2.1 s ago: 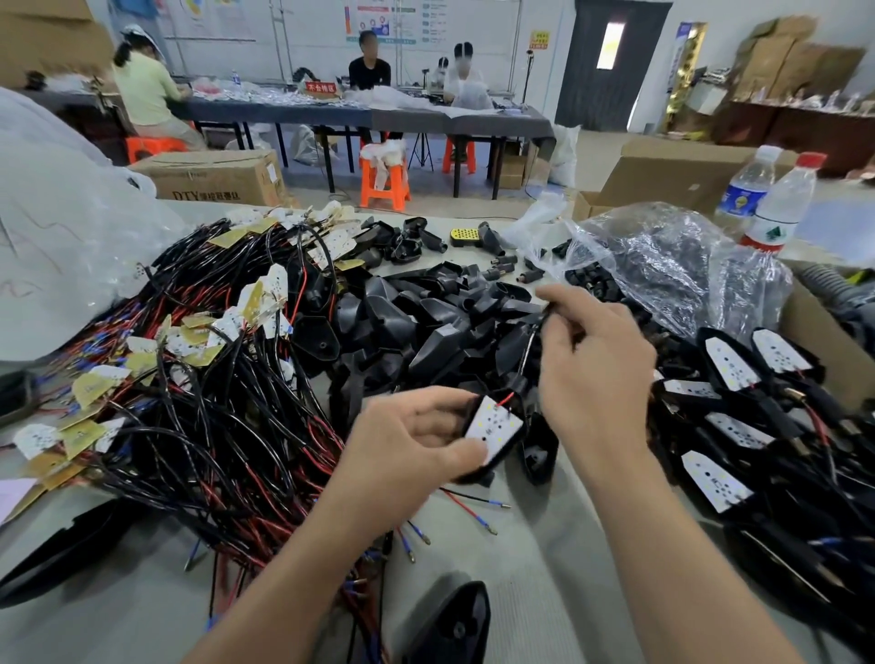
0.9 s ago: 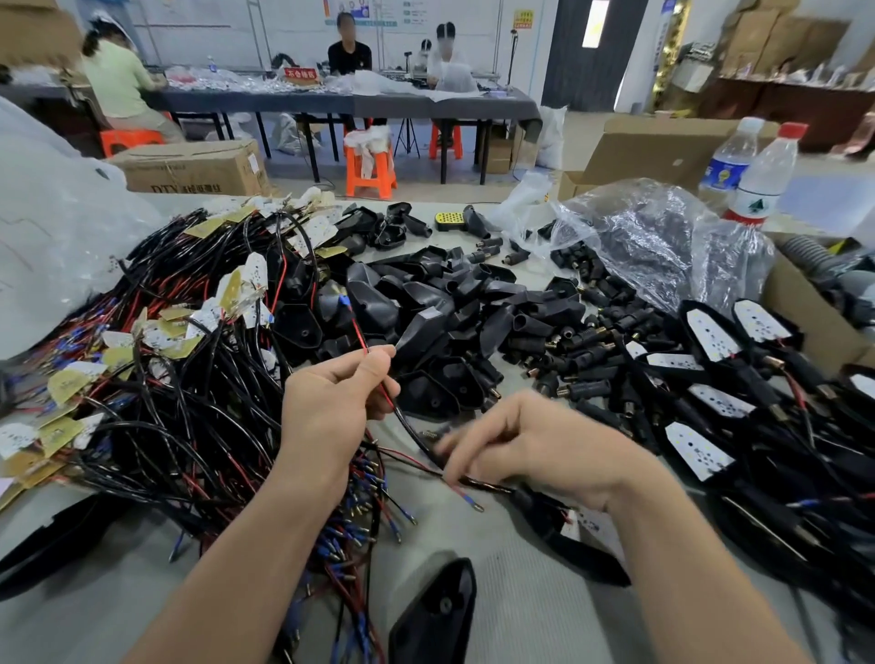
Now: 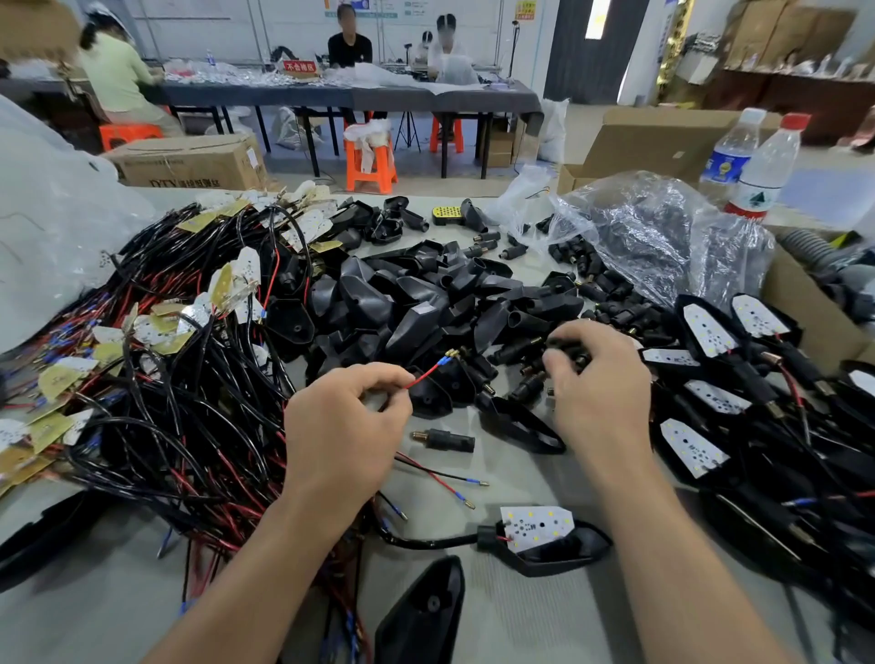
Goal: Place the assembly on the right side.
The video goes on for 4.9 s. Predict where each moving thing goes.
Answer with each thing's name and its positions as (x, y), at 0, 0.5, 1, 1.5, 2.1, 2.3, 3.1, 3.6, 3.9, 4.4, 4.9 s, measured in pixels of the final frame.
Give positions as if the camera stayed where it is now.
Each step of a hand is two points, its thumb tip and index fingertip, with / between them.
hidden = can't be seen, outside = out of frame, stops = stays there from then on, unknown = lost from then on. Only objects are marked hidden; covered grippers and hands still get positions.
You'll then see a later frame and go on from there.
black lamp housing with white LED board and cable: (547, 539) (526, 536) (537, 546) (534, 538) (527, 541) (526, 541) (530, 550) (528, 548) (540, 566) (534, 558) (536, 548)
black rubber stem connector with brass thread: (574, 355) (467, 369) (486, 367) (500, 355) (474, 371) (453, 376) (460, 377) (464, 384) (439, 417) (475, 379) (481, 365)
left hand: (403, 391)/(420, 380) (401, 391)/(421, 376) (400, 383)/(413, 375) (410, 385)/(423, 377) (417, 394)/(433, 387) (427, 397)/(427, 353) (426, 406)/(437, 396) (433, 379)/(432, 381) (429, 402)/(432, 378) (418, 374)/(401, 392) (413, 380)/(414, 383)
right hand: (554, 356)/(547, 347) (468, 390)/(457, 359) (490, 387)/(486, 358) (511, 344)/(508, 350) (486, 360)/(481, 355) (465, 370)/(460, 361) (472, 371)/(465, 357) (485, 357)/(460, 365) (455, 379)/(434, 395) (502, 355)/(479, 362) (509, 350)/(483, 350)

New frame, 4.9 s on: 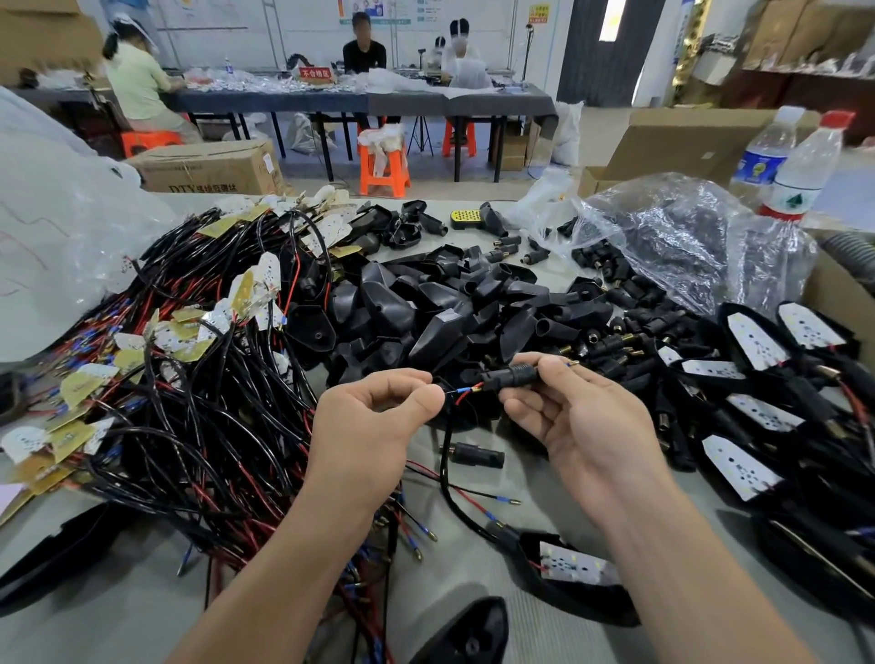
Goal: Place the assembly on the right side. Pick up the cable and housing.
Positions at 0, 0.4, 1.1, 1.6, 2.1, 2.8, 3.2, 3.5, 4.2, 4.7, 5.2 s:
black lamp housing with white LED board and cable: (574, 576) (576, 575) (576, 576) (577, 577) (572, 587) (565, 603) (566, 610) (568, 622) (582, 649) (539, 637) (493, 600)
black rubber stem connector with brass thread: (510, 376) (508, 377) (504, 385) (493, 392) (489, 392) (477, 394) (476, 394) (481, 404) (502, 433) (512, 440) (482, 405)
left hand: (439, 392)/(441, 396) (443, 397)/(444, 398) (440, 401)/(451, 406) (456, 415)/(460, 419) (453, 418)/(455, 413) (455, 413)/(448, 389) (452, 406)/(445, 401) (493, 428)/(478, 390) (491, 425)/(500, 487) (498, 433)/(507, 489) (467, 400)/(493, 454)
right hand: (539, 360)/(513, 361) (537, 361)/(512, 364) (533, 364)/(507, 365) (520, 367)/(495, 372) (515, 365)/(493, 371) (503, 369)/(487, 374) (499, 370)/(497, 370) (495, 379)/(487, 378) (579, 333)/(573, 336) (628, 336)/(623, 337) (554, 347)/(537, 348)

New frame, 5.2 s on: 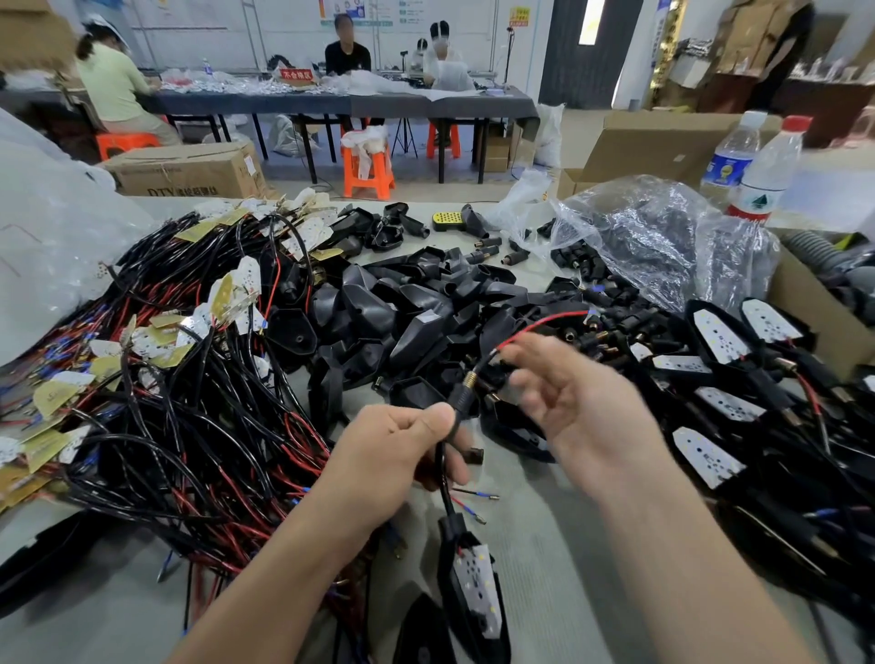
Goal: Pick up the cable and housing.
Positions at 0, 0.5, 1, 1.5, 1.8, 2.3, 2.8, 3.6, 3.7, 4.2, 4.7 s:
black lamp housing with white LED board and cable: (473, 591) (457, 574) (442, 528) (454, 430) (449, 426) (439, 421) (433, 413) (451, 422) (455, 421) (435, 417) (414, 407)
black rubber stem connector with brass thread: (461, 403) (477, 407) (478, 424) (516, 382) (508, 379) (508, 375) (509, 371) (523, 370) (524, 368) (513, 370) (490, 372)
left hand: (446, 398)/(472, 450) (469, 401)/(491, 443) (466, 418)/(488, 473) (463, 447)/(475, 400) (441, 411)/(477, 398) (436, 403)/(427, 404) (417, 401)/(427, 386) (435, 427)/(451, 412) (444, 416)/(454, 408) (429, 408)/(456, 413) (409, 392)/(429, 394)
right hand: (530, 345)/(514, 346) (505, 353)/(503, 358) (500, 367)/(479, 374) (516, 354)/(511, 362) (510, 363)/(499, 362) (484, 394)/(487, 373) (475, 395)/(486, 369) (488, 385)/(500, 364) (491, 383)/(503, 363) (482, 392)/(483, 366) (493, 390)/(483, 360)

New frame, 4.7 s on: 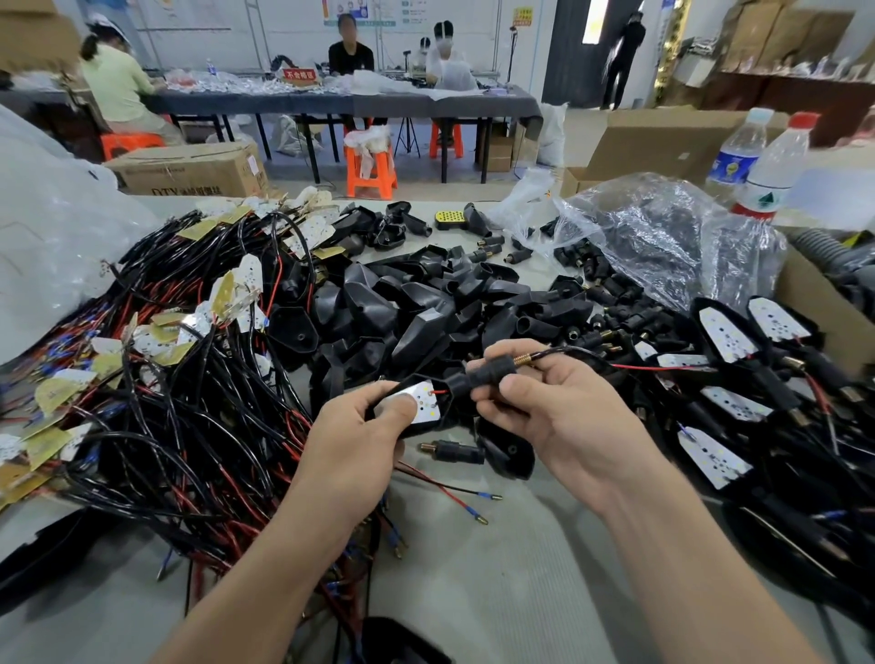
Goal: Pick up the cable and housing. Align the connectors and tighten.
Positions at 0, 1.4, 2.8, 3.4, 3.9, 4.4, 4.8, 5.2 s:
black lamp housing with white LED board and cable: (416, 407) (446, 404) (732, 338) (656, 425) stops
black rubber stem connector with brass thread: (492, 371) (495, 358) (810, 382) (731, 440) stops
black plastic lamp housing shell: hidden hidden hidden (514, 442) (426, 417) (441, 377) (336, 345) (215, 347)
left hand: (410, 391)/(431, 393) (426, 427)/(447, 392) (462, 441)/(490, 439) (428, 440)/(462, 412) (411, 436)/(409, 367) (454, 413)/(438, 336) (348, 369)/(361, 342) (200, 341)/(227, 334)
right hand: (495, 389)/(485, 359) (499, 367)/(480, 347) (865, 422)/(868, 407) (586, 472)/(556, 425) (442, 431)/(451, 423) (458, 395)/(450, 434) (520, 423)/(503, 412) (362, 421)/(347, 433)

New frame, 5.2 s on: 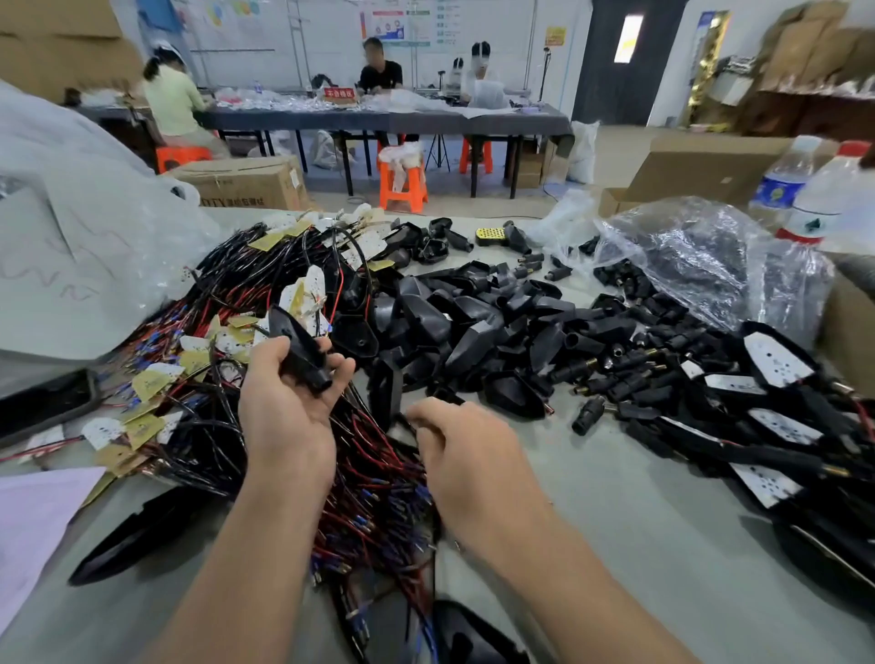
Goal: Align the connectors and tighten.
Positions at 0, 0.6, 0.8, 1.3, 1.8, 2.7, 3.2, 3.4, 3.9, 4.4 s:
black plastic lamp housing shell: (297, 348) (340, 347) (342, 351) (441, 374) (456, 400) (478, 395) (454, 379) (468, 381) (474, 398) (481, 383)
black cable with red lead and LED board: (427, 435) (422, 397) (508, 354) (578, 344) (631, 321) (626, 318) (614, 320) (615, 321) (606, 340) (590, 351)
left hand: (284, 341)/(307, 337) (328, 344)/(359, 333) (332, 344)/(361, 336) (425, 373)/(458, 360) (447, 385)/(476, 379) (474, 389)/(504, 380) (444, 364)/(462, 363) (455, 370)/(473, 371) (448, 363)/(477, 408) (442, 392)/(473, 381)
right hand: (424, 421)/(409, 431) (402, 392)/(427, 409) (496, 343)/(518, 368) (545, 356)/(538, 360) (584, 330)/(582, 325) (578, 330)/(577, 323) (566, 345)/(565, 342) (563, 344)/(559, 340) (551, 343)/(550, 342) (521, 366)/(520, 361)

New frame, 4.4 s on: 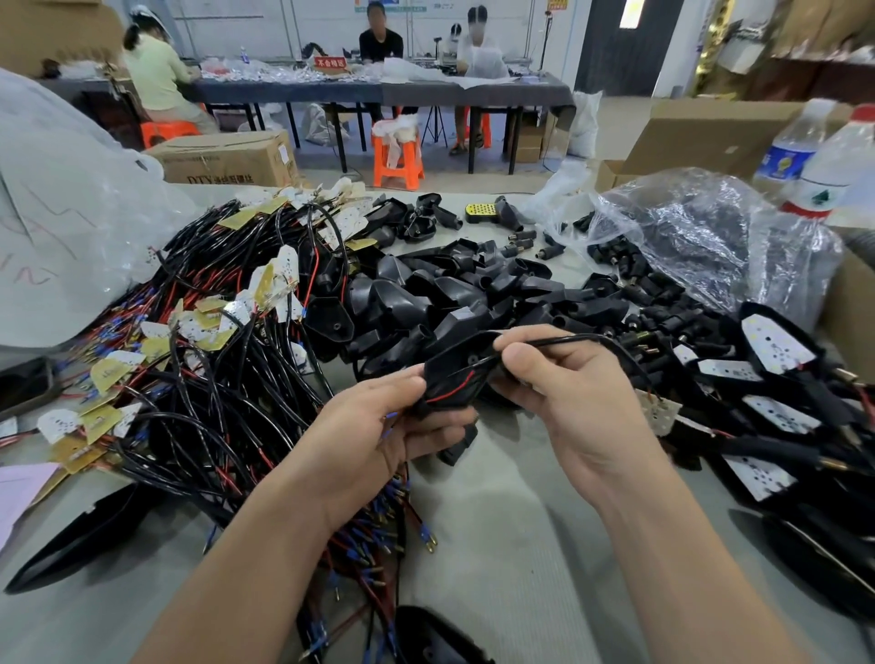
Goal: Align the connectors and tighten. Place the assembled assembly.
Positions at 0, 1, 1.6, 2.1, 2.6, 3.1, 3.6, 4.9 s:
black plastic lamp housing shell: (458, 372) (586, 346) (589, 400) (499, 412) (488, 412) (489, 423) (476, 423) (616, 530)
black cable with red lead and LED board: (574, 338) (443, 305) (514, 508) (448, 526) (437, 528) (443, 542) (423, 536) (463, 404)
left hand: (418, 382)/(451, 369) (285, 339)/(280, 325) (468, 424)/(481, 416) (504, 413)/(494, 395) (458, 392)/(487, 393) (476, 406)/(480, 418) (470, 399)/(452, 354) (436, 414)/(452, 374)
right hand: (501, 354)/(497, 349) (599, 326)/(565, 339) (566, 378)/(543, 364) (489, 360)/(474, 372) (503, 352)/(474, 366) (488, 359)/(474, 373) (480, 380)/(457, 364) (485, 424)/(483, 434)

